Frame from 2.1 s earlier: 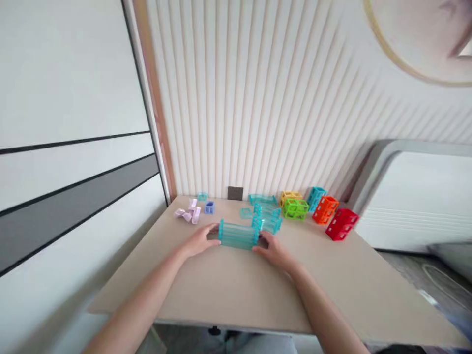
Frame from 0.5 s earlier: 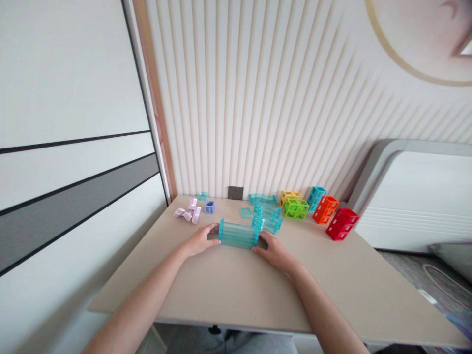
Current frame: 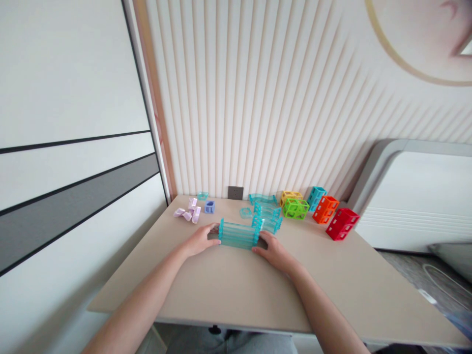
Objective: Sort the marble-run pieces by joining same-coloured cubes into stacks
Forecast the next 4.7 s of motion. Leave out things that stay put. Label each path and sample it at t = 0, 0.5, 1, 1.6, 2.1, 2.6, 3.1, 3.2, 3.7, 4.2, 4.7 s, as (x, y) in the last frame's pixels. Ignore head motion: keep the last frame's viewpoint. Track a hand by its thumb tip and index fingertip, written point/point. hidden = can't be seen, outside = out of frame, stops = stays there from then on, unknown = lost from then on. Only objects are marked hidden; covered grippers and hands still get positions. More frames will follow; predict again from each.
left hand: (221, 243)/(225, 227) (221, 243)/(225, 229) (222, 242)/(224, 224) (221, 232)/(223, 222) (221, 232)/(224, 222) (221, 232)/(223, 221) (221, 237)/(224, 223) stops
right hand: (253, 248)/(252, 237) (253, 249)/(252, 238) (254, 245)/(254, 224) (256, 239)/(254, 227) (256, 240)/(254, 227) (256, 239)/(254, 226) (253, 244)/(253, 237) (253, 244)/(253, 237) (254, 242)/(253, 236) (255, 240)/(254, 227) (254, 243)/(254, 229)

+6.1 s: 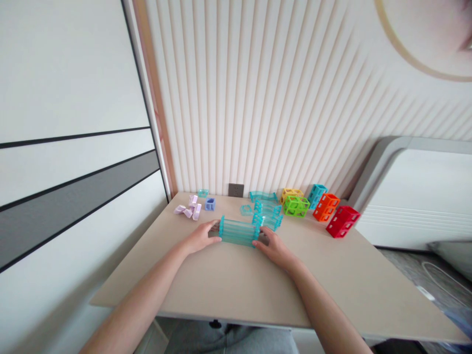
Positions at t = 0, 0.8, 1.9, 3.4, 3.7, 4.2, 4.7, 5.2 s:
left hand: (221, 240)/(226, 222) (222, 235)/(226, 223) (221, 228)/(225, 219) (220, 240)/(225, 223) stops

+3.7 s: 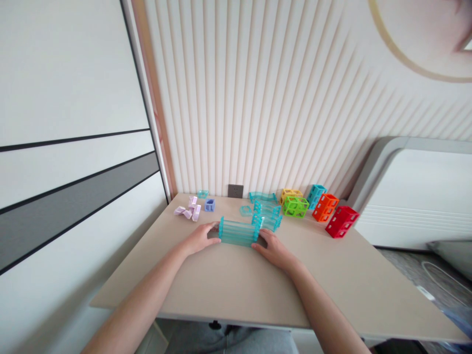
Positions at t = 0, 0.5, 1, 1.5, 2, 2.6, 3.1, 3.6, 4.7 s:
stack of straight translucent teal tracks: (239, 233) (239, 233) (239, 233) (240, 234) (243, 237) (276, 248) (299, 250) (282, 246) (279, 243)
left hand: (220, 241)/(224, 223) (220, 240)/(224, 224) (220, 240)/(225, 223) (221, 241)/(225, 224) (223, 244)/(227, 227) (253, 257)/(256, 237) (274, 257)/(274, 238) (259, 254)/(261, 236) (256, 251)/(257, 235)
right hand: (253, 245)/(252, 236) (252, 245)/(252, 236) (253, 245)/(252, 236) (253, 245)/(252, 238) (258, 247)/(258, 246) (290, 256)/(287, 256) (312, 258)/(312, 263) (296, 254)/(295, 257) (292, 254)/(288, 253)

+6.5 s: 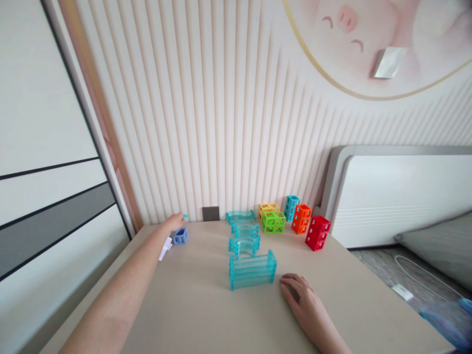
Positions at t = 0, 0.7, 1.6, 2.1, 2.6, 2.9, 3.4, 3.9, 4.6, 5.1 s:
small translucent teal ring tile: hidden hidden (205, 244) (201, 266) (208, 264) (207, 263) (207, 263) (202, 268) stops
small translucent teal ring tile: (184, 217) (193, 208) (193, 234) (194, 250) (206, 258) (206, 257) (206, 259) (202, 262) (199, 268) (202, 267)
left hand: (188, 221)/(186, 217) (194, 213)/(193, 214) (188, 240)/(190, 241) (186, 255)/(194, 246) (208, 273)/(203, 242) (200, 268)/(201, 246) (204, 271)/(205, 248) (195, 265)/(199, 244) (193, 264)/(197, 249) (195, 262)/(200, 247)
right hand: (283, 284)/(278, 284) (284, 282)/(278, 281) (210, 257)/(202, 243) (211, 274)/(204, 259) (220, 272)/(209, 256) (218, 272)/(209, 254) (216, 273)/(208, 258) (208, 278)/(202, 262) (206, 282)/(196, 274) (207, 280)/(200, 266)

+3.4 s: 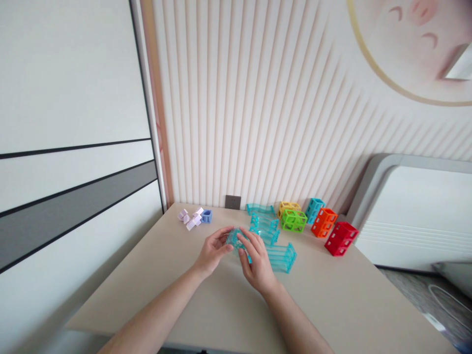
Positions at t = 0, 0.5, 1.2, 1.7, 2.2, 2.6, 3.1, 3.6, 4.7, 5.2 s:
small translucent teal ring tile: (236, 240) (232, 243) (229, 246) (231, 246) (249, 234) (303, 235) (299, 244) stops
small translucent teal ring tile: (234, 237) (230, 239) (228, 243) (230, 243) (248, 231) (303, 232) (299, 242) stops
left hand: (233, 246)/(233, 228) (226, 239)/(229, 223) (224, 238)/(227, 227) (226, 237)/(230, 227) (221, 231)/(228, 227) (226, 236)/(231, 234) (227, 238)/(233, 236) (227, 239)/(233, 238) (200, 225)/(207, 219) (204, 217)/(209, 220)
right hand: (242, 251)/(236, 236) (234, 253)/(231, 239) (232, 256)/(227, 247) (233, 254)/(230, 241) (250, 246)/(248, 234) (303, 241)/(303, 233) (298, 249)/(297, 237) stops

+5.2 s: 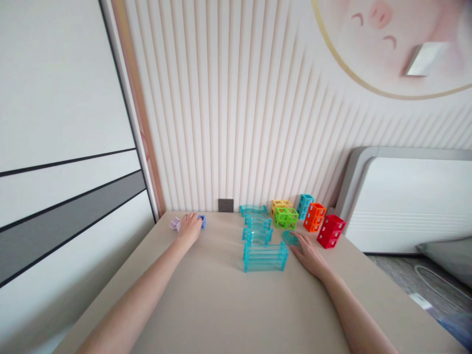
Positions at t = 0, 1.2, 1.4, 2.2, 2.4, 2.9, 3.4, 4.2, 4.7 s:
blue open cube: (202, 221) (237, 245) (247, 262) (347, 261) (345, 260) (343, 259) stops
lilac and white twist snake puzzle: (178, 224) (178, 224) (178, 224) (178, 224) (178, 224) (179, 228) (182, 222) (191, 234) (192, 243)
left hand: (197, 223)/(203, 225) (230, 250)/(232, 251) (243, 265)/(243, 265) (188, 234)/(189, 223) (187, 235)/(188, 225) (185, 237)/(192, 226) (198, 225)/(197, 215) (208, 244)/(211, 233) (207, 246)/(212, 239)
right hand: (292, 245)/(289, 232) (268, 252)/(265, 236) (247, 279)/(246, 251) (341, 259)/(347, 257) (338, 260)/(345, 254) (316, 242)/(316, 233) (215, 246)/(210, 231) (225, 236)/(228, 227) (225, 240)/(227, 234)

